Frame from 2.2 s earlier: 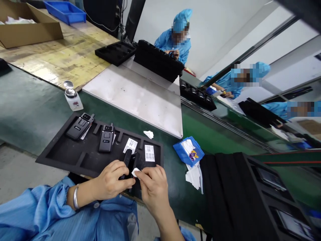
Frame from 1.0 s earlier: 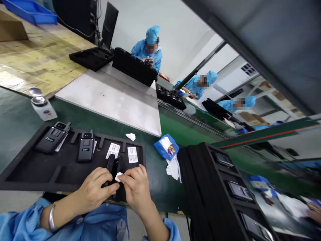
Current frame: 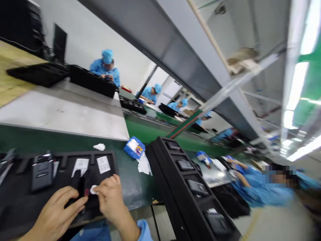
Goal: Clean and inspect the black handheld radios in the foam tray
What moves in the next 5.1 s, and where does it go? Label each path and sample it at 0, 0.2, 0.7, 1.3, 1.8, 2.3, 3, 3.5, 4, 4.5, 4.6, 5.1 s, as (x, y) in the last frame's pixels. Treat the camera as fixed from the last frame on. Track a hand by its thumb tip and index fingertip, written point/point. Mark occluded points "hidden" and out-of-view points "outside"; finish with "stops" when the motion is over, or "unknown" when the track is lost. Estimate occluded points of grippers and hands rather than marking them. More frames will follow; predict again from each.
small white cleaning wipe: (94, 189) (99, 184) (100, 187) (98, 187) (85, 193) (86, 186) (90, 180) (129, 175) stops
black handheld radio: (78, 184) (79, 185) (80, 188) (80, 186) (80, 186) (80, 186) (81, 184) (79, 186) (78, 185) (80, 189) (80, 189) (90, 190)
black handheld radio: (87, 187) (87, 187) (87, 190) (87, 188) (86, 185) (88, 192) (88, 188) (87, 187) (87, 185) (87, 189) (86, 191) (96, 185)
right hand: (99, 191)/(92, 191) (106, 186)/(97, 187) (107, 184)/(99, 187) (106, 189)/(97, 190) (96, 185)/(87, 189) (93, 187)/(88, 191) (97, 180)/(93, 183) (131, 176)/(131, 175) (91, 186)/(97, 175) (85, 185)/(87, 175) (85, 185)/(89, 174) (87, 207)/(99, 180)

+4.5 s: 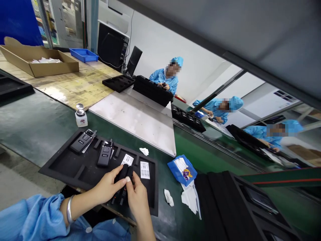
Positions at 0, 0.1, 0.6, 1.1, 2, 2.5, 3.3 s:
black handheld radio: (122, 178) (122, 178) (130, 184) (123, 196) (130, 152) (129, 155) (128, 160)
black handheld radio: (128, 182) (128, 183) (138, 185) (133, 198) (153, 166) (148, 171) (149, 164)
left hand: (126, 179)/(125, 165) (126, 176)/(126, 165) (120, 201)/(126, 164) (116, 206)/(130, 177) (131, 169)/(140, 174) (118, 170)/(133, 173) (100, 151)/(103, 144)
right hand: (128, 178)/(130, 170) (128, 178)/(131, 170) (126, 199)/(141, 181) (125, 207)/(139, 192) (152, 169)/(150, 163) (152, 179)/(143, 177) (145, 165)/(154, 157)

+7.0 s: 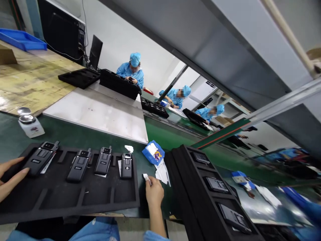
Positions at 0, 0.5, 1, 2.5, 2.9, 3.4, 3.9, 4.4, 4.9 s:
small white cleaning wipe: (146, 177) hidden hidden hidden hidden (152, 181) stops

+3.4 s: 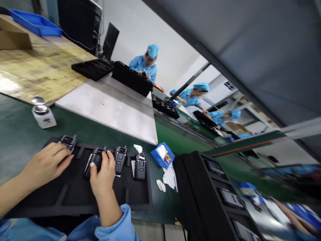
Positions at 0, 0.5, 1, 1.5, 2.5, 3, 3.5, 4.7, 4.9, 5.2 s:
black handheld radio: (65, 145) (65, 145) (65, 145) (65, 145) (65, 145) (65, 145) (65, 145) (62, 152) (61, 153) (50, 174)
left hand: (69, 156)/(69, 157) (84, 163)/(78, 166) (81, 161)/(77, 165) (79, 161)/(74, 166) (79, 161)/(72, 167) (78, 161)/(73, 167) (75, 167)/(67, 174) (67, 161)/(63, 142) (62, 164)/(64, 142) (53, 182)/(68, 149)

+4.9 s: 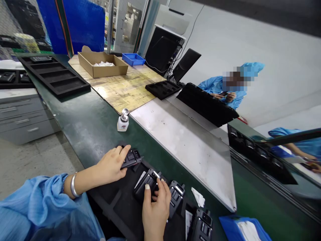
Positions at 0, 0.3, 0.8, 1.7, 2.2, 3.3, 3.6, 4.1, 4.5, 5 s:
black handheld radio: (129, 158) (128, 178) (135, 197) (136, 206) (137, 209) (138, 209) (137, 205) (138, 201) stops
left hand: (123, 166)/(130, 147) (119, 182)/(139, 160) (132, 213)/(148, 155) (141, 180)/(162, 176) (148, 185)/(163, 181) (151, 180)/(160, 180) (150, 176)/(158, 177) (144, 165)/(155, 175) (144, 162)/(155, 176) (145, 161)/(154, 176)

